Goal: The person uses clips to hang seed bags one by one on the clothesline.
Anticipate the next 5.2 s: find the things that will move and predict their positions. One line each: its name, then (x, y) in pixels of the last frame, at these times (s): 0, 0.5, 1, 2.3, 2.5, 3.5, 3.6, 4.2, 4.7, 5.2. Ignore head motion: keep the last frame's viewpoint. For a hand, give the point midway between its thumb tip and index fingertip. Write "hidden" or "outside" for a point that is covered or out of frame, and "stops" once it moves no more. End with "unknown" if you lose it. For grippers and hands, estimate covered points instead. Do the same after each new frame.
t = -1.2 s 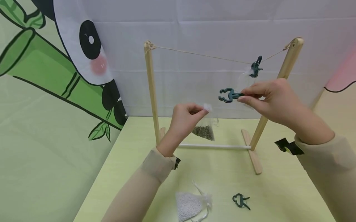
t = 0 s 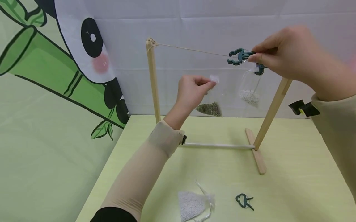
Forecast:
mesh bag of dark seeds: (210, 102) (211, 96) (214, 92) (222, 92) stops
dark green plastic clip: (239, 56) (238, 54) (232, 62) (229, 66) stops
left hand: (210, 84) (210, 77) (212, 70) (215, 75) (215, 76) (206, 83) (205, 85) (199, 92) (194, 105) (192, 114)
right hand: (245, 60) (242, 56) (237, 64) (226, 67) (225, 66) (236, 69) (238, 70) (243, 87) (245, 101) (245, 113)

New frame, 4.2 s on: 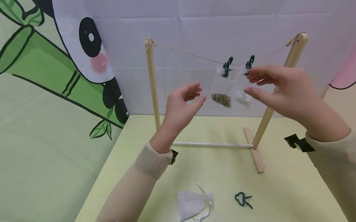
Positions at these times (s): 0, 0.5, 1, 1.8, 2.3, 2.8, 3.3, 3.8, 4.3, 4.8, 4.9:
left hand: (198, 92) (193, 104) (191, 114) (190, 129) (189, 138) (190, 145) (195, 150) (202, 155) (208, 158) (212, 162) (213, 163)
right hand: (242, 86) (244, 99) (244, 111) (241, 132) (239, 141) (238, 149) (238, 155) (236, 165) (234, 174) (235, 185) (236, 188)

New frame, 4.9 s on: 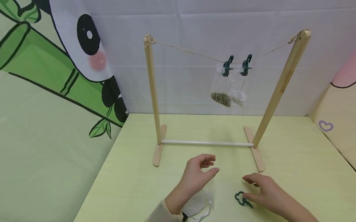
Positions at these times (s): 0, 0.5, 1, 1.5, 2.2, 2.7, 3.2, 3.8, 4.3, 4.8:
dark green plastic clip: (241, 199) (241, 199) (243, 198) (244, 198) (239, 191) (235, 183) (227, 177) (220, 174) stops
left hand: (213, 162) (216, 166) (219, 169) (218, 169) (216, 169) (214, 170) (215, 171) stops
right hand: (236, 187) (238, 195) (240, 200) (243, 201) (239, 195) (236, 187) (229, 181) (222, 178) (221, 178) (219, 176)

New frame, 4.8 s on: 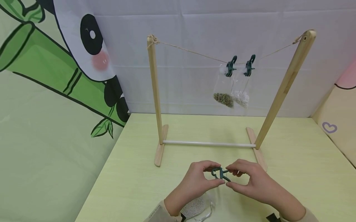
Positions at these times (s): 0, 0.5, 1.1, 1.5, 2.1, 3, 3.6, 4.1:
dark green plastic clip: (220, 173) (221, 172) (222, 172) (222, 173) (225, 172) (225, 175) (225, 173) (226, 161)
mesh bag of white seeds: (196, 207) (196, 207) (196, 207) (196, 207) (196, 207) (195, 209) (194, 205) (201, 181)
left hand: (219, 173) (217, 172) (214, 172) (213, 172) (210, 175) (202, 198) (199, 190) (197, 171)
right hand: (221, 177) (221, 175) (223, 175) (223, 176) (226, 176) (226, 178) (226, 176) (227, 164)

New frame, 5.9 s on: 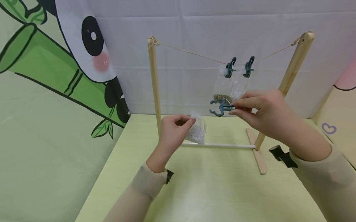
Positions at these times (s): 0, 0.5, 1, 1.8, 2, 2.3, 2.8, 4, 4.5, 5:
dark green plastic clip: (221, 107) (215, 86) (212, 63) (210, 55) (209, 59) (207, 64) (203, 65) (205, 68) (215, 71) (215, 71)
mesh bag of white seeds: (196, 131) (198, 117) (197, 104) (192, 88) (192, 88) (193, 85) (194, 87) (210, 91) stops
left hand: (189, 121) (192, 107) (189, 92) (186, 77) (185, 75) (187, 73) (189, 70) (191, 79) (191, 81) (187, 88)
right hand: (226, 111) (219, 89) (215, 67) (211, 59) (211, 61) (209, 64) (204, 67) (203, 65) (213, 67) (235, 72)

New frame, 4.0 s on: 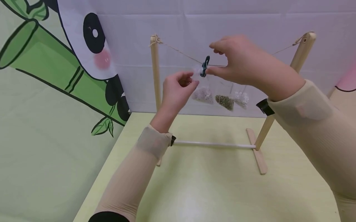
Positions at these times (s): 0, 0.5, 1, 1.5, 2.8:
dark green plastic clip: (205, 67) (216, 70) stops
left hand: (192, 78) (192, 80) (187, 87) (181, 96) (170, 121)
right hand: (203, 63) (214, 66) (236, 72) (250, 87) (260, 128)

